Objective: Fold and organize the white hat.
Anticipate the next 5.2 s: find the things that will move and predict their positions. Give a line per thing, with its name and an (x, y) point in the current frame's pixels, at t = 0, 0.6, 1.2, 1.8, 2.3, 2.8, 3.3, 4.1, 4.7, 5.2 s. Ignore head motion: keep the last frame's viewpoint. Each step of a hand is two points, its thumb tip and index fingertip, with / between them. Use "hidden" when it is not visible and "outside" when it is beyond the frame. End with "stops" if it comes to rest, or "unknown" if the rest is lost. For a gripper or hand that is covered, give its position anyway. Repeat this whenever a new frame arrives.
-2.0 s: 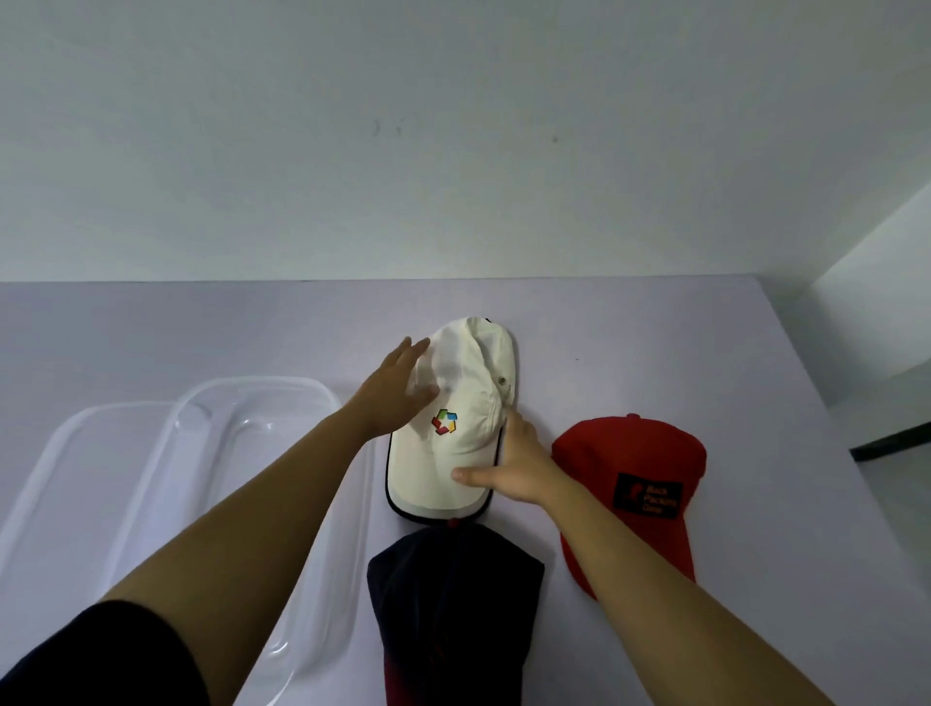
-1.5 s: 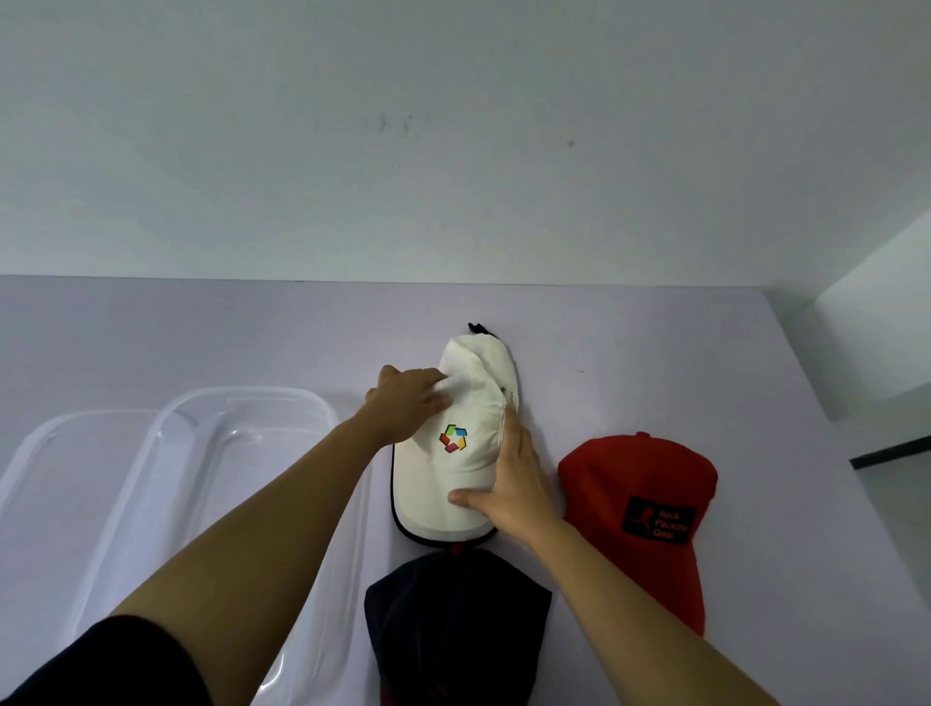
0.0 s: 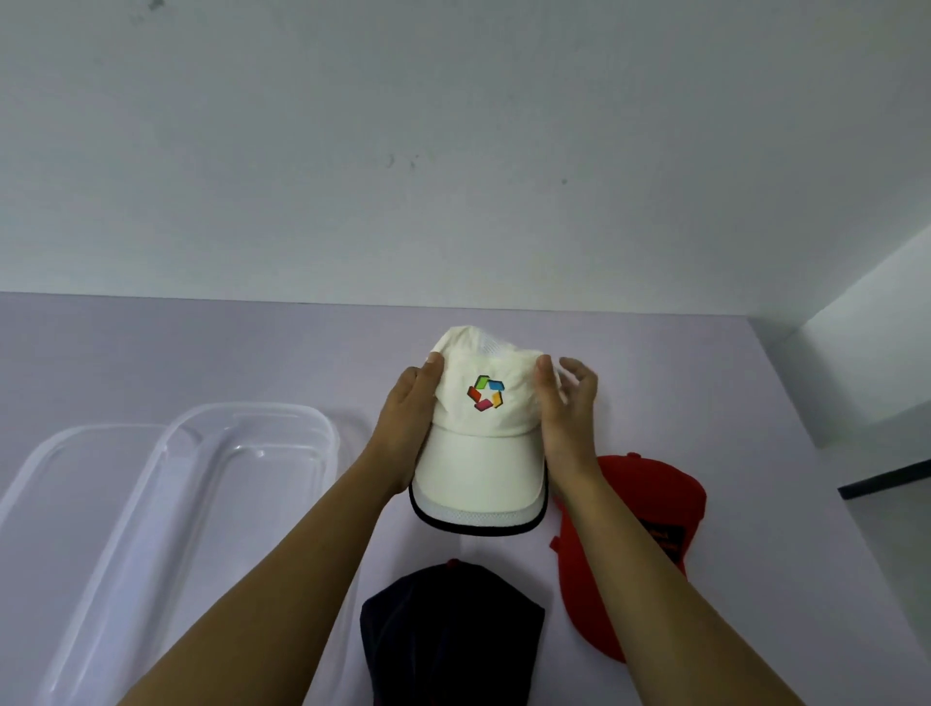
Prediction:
white cap with colorful star logo: (482, 429) (451, 460) (454, 471) (462, 470) (459, 462) (462, 462) (459, 462) (463, 447) (464, 439) (451, 444)
left hand: (435, 352)/(450, 382) (411, 401)/(408, 419) (427, 397)/(430, 400) (433, 396)/(432, 411) (440, 395)/(442, 403) (431, 383)/(420, 412) (441, 383)/(434, 406) (453, 525)/(432, 434) (473, 497)/(432, 437) (423, 495)/(396, 441)
right hand: (529, 357)/(523, 372) (483, 441)/(484, 451) (487, 419)/(515, 399) (496, 409)/(501, 410) (489, 401)/(492, 413) (490, 390)/(502, 413) (491, 392)/(495, 409) (479, 571)/(501, 477) (484, 492)/(491, 461) (463, 503)/(497, 448)

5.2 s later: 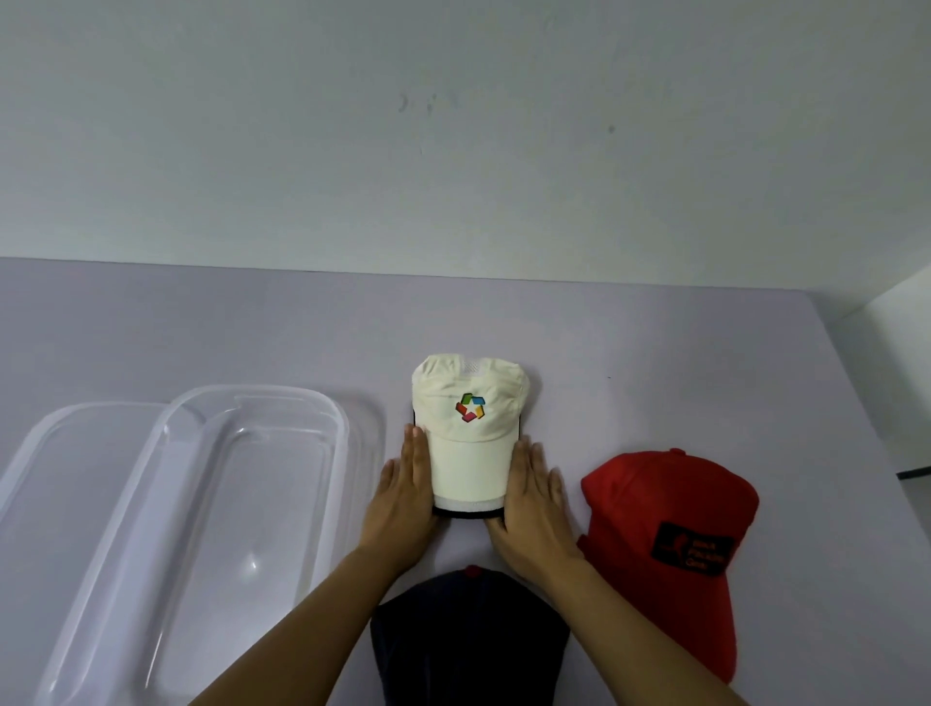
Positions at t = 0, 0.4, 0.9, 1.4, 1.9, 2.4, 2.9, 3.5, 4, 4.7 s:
red cap with black patch: (671, 547) (671, 547) (671, 547) (671, 547) (671, 547) (671, 547) (682, 573) (689, 578) (700, 597) (724, 597)
left hand: (439, 491)/(410, 430) (472, 501)/(431, 432) (432, 508)/(413, 418) (436, 369)/(438, 379) (434, 362)/(417, 335) (603, 450)/(591, 463) (616, 472)/(622, 497) (650, 614)/(621, 535) (694, 486)/(657, 486) (653, 451)/(652, 481)
right hand: (483, 500)/(520, 438) (471, 509)/(503, 440) (505, 510)/(525, 423) (510, 376)/(506, 373) (516, 380)/(517, 357) (749, 455)/(739, 449) (746, 493)/(720, 491) (728, 639)/(741, 558) (650, 626)/(739, 565) (743, 574)/(780, 549)

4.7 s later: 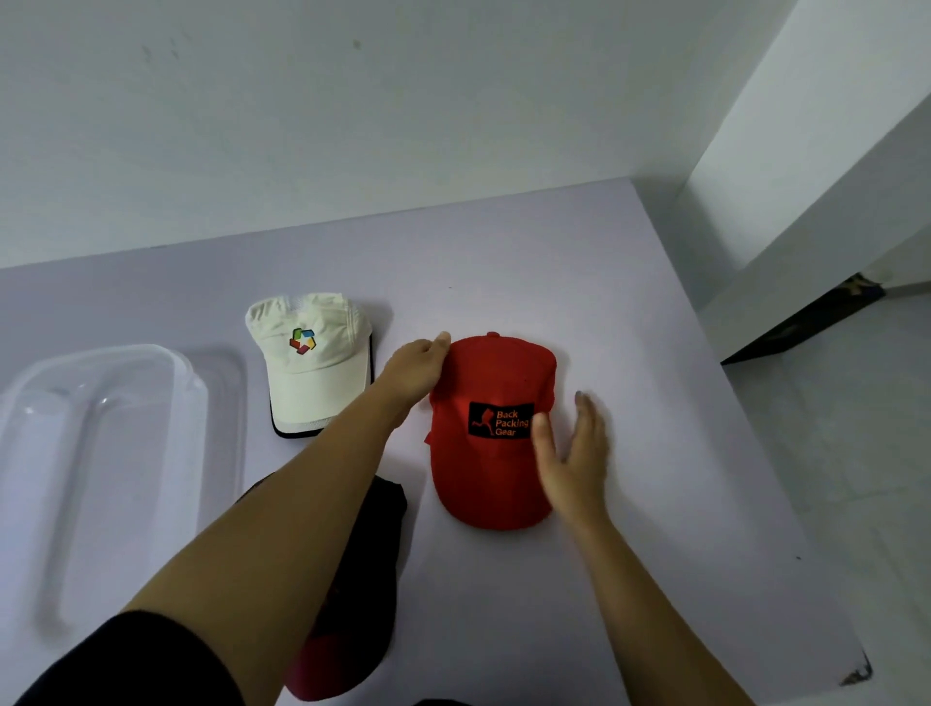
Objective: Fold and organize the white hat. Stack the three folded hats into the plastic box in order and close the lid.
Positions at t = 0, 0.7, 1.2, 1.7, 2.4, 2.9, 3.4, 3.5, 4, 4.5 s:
red cap with black patch: (493, 428) (495, 435) (488, 441) (466, 458) stops
navy cap with maroon brim: (349, 585) (349, 585) (349, 585) (349, 585) (335, 569) (315, 548) (335, 517) (333, 517) (337, 516) (331, 526)
left hand: (445, 330)/(457, 359) (430, 345)/(440, 369) (430, 346)/(430, 362) (264, 469)/(258, 449) (239, 495)/(239, 525) (174, 439)/(195, 472) (193, 450)/(272, 454) (192, 453)/(255, 452) (135, 455)/(208, 473) (137, 453)/(216, 451)
right hand: (532, 415)/(578, 393) (558, 365)/(546, 371) (564, 369)/(555, 371) (389, 519)/(397, 488) (349, 500)/(347, 523) (317, 462)/(299, 458) (351, 444)/(339, 481) (349, 439)/(337, 479) (397, 408)/(384, 470) (340, 397)/(318, 442)

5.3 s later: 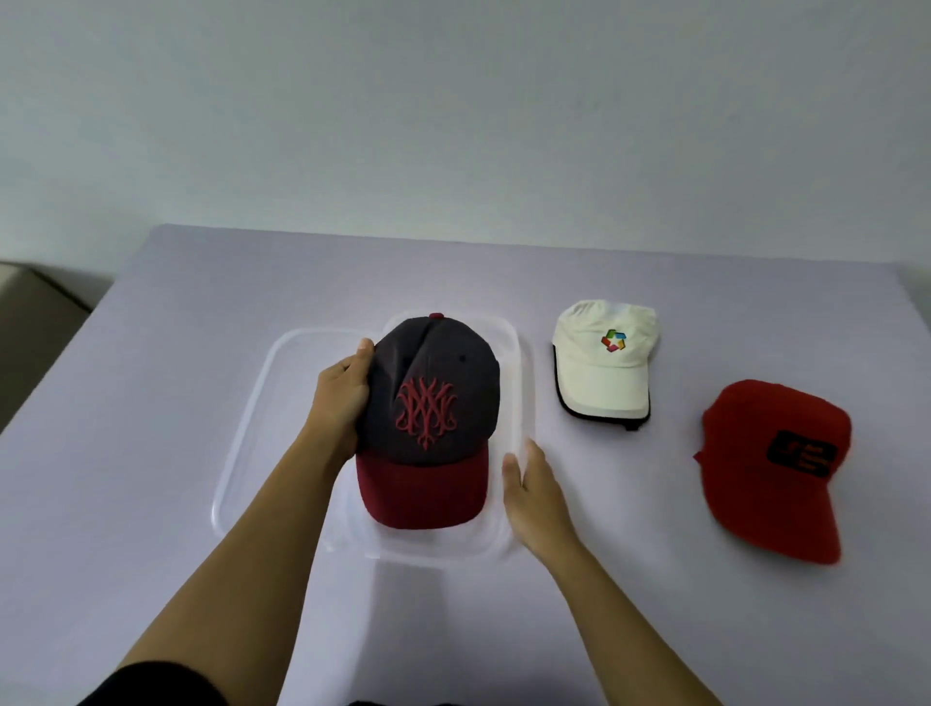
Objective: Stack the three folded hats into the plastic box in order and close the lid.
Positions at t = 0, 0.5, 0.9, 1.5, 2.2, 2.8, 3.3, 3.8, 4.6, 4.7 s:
red cap with black patch: (774, 464) (774, 464) (774, 464) (774, 464) (774, 464) (784, 472) (790, 478) (766, 403) (425, 267) (421, 268)
navy cap with maroon brim: (428, 422) (450, 452) (451, 461) (441, 466) stops
left hand: (367, 337)/(390, 366) (414, 370)/(414, 413) (400, 391)/(416, 386) (424, 377)/(407, 364) (736, 379)/(694, 359) (788, 410)/(735, 408) (782, 423)/(764, 424) (722, 336)/(723, 340) (380, 217)/(390, 211) (380, 225)/(388, 217)
right hand: (503, 456)/(520, 435) (507, 461)/(521, 434) (508, 463)/(523, 434) (495, 456)/(521, 432) (787, 478)/(856, 460) (768, 515)/(839, 470) (780, 516)/(837, 469) (924, 486)/(840, 449) (426, 463)/(487, 384) (435, 473)/(492, 387)

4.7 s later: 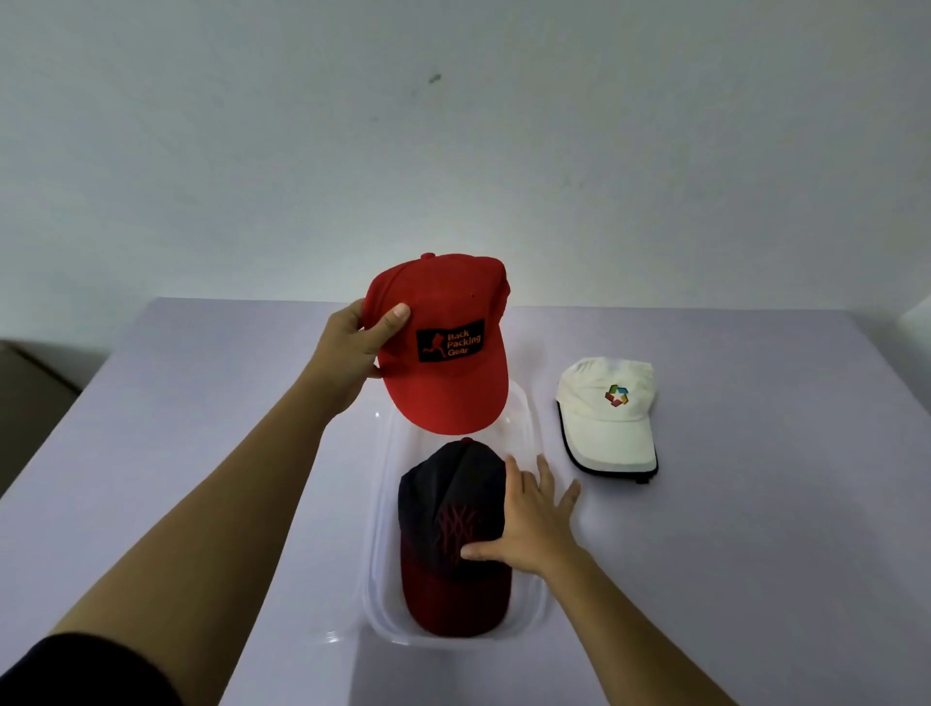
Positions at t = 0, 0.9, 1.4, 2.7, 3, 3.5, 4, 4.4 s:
white cap with colorful star logo: (608, 416) (608, 416) (608, 416) (608, 416) (608, 416) (608, 416) (617, 427) (639, 408)
red cap with black patch: (442, 342) (467, 440) (464, 431) stops
left hand: (404, 304)/(407, 295) (445, 444)/(445, 450) (428, 421)/(439, 416) (437, 451)/(423, 457) (448, 380)/(446, 382) (596, 376)/(568, 351) (614, 378)/(601, 381) (634, 352)/(626, 365)
right hand: (459, 544)/(507, 449) (455, 558)/(500, 462) (465, 485)/(511, 408) (492, 453)/(498, 456) (529, 426)/(543, 411) (616, 457)/(673, 438) (616, 475)/(668, 446) (642, 456)/(656, 434)

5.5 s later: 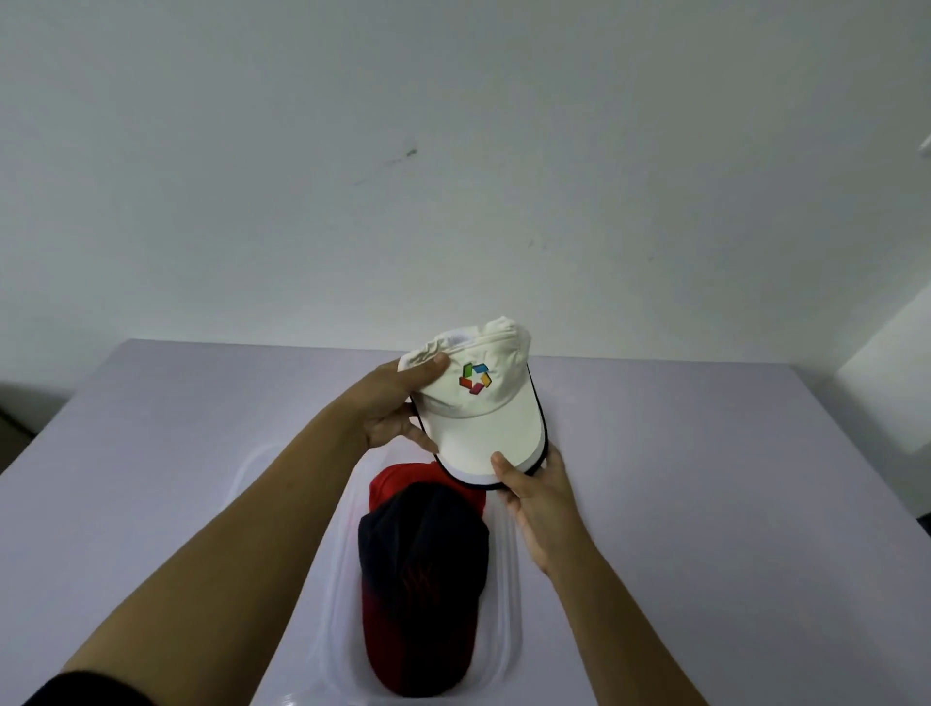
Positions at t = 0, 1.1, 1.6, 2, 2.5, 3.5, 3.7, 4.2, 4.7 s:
white cap with colorful star logo: (479, 403) (432, 411) (436, 449) (439, 446) (435, 449) (429, 442) stops
red cap with black patch: (422, 480) (400, 478) (404, 485) (424, 485) (424, 485) (430, 473) stops
left hand: (444, 364)/(450, 371) (421, 390)/(418, 391) (423, 443)/(428, 448) (419, 448)/(410, 440) (399, 434)/(390, 445) (400, 452)/(398, 456) (400, 453)/(395, 453) (387, 498)/(374, 512) (217, 567)/(178, 586)
right hand: (486, 462)/(513, 429) (403, 546)/(430, 454) (404, 555)/(429, 461) (467, 454)/(473, 431) (466, 439)/(467, 433) (450, 457)/(459, 461) (450, 460)/(459, 451) (444, 513)/(464, 508) (487, 573)/(499, 544)

